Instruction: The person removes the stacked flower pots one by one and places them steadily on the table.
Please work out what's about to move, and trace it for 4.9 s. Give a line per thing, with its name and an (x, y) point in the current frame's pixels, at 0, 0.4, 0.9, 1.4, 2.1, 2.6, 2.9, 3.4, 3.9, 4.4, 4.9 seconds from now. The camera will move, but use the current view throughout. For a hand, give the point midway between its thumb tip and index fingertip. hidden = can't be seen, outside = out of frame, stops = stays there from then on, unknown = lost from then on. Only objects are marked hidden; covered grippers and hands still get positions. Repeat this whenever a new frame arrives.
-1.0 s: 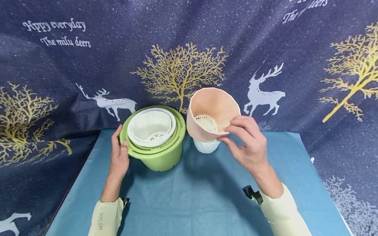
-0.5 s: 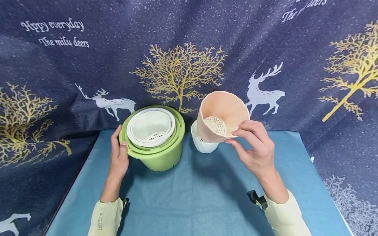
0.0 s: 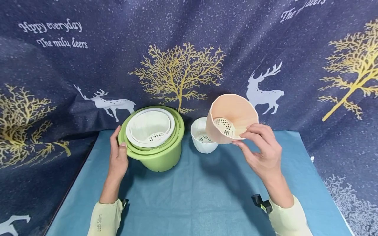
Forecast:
peach flower pot: (231, 120) (239, 120) (246, 122) (249, 123) (246, 127) (244, 129) (243, 131) (242, 132) stops
right hand: (238, 139) (245, 139) (250, 140) (251, 141) (248, 142) (247, 143) (245, 144) stops

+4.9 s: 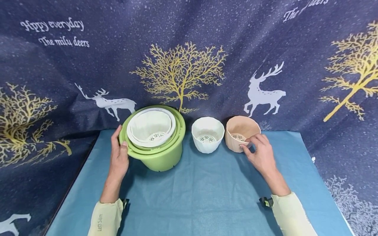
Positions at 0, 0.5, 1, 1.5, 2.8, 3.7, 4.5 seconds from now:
right hand: (245, 145) (243, 144) (244, 141) (241, 138) (221, 132) (196, 132) (168, 136)

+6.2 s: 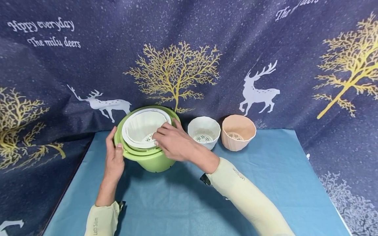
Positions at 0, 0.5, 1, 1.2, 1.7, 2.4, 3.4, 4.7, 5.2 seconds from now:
white ribbed flower pot: (146, 127) (146, 127) (146, 128) (147, 127) (147, 127) (146, 127) (144, 123) (144, 118) (146, 116)
right hand: (154, 143) (154, 143) (156, 142) (156, 142) (156, 142) (152, 140) (152, 136) (151, 132) (154, 130)

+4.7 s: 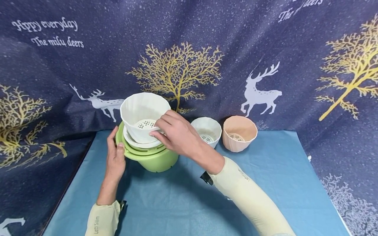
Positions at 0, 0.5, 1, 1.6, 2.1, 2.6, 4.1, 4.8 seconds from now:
white ribbed flower pot: (145, 118) (147, 116) (152, 112) (161, 111) (171, 112) (187, 113) (222, 114) (239, 115)
right hand: (153, 132) (156, 130) (159, 128) (170, 129) (180, 131) (196, 132) (227, 137) (241, 137)

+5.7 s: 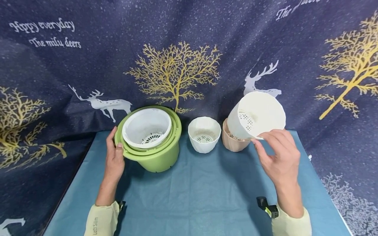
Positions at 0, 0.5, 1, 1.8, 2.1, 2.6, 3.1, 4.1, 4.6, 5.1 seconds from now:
white ribbed flower pot: (256, 117) (271, 117) (281, 117) (289, 119) (288, 121) (285, 124) (281, 128) (277, 132) stops
right hand: (256, 138) (269, 138) (276, 137) (283, 138) (283, 138) (280, 138) (278, 139) (275, 141) stops

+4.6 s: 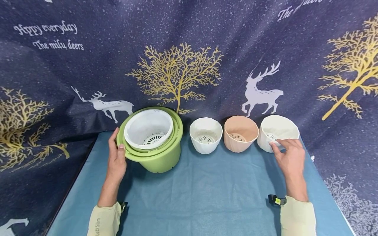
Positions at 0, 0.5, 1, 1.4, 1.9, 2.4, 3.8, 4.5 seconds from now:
right hand: (275, 142) (275, 141) (274, 141) (274, 141) (277, 139) (276, 136) (259, 138) (247, 139)

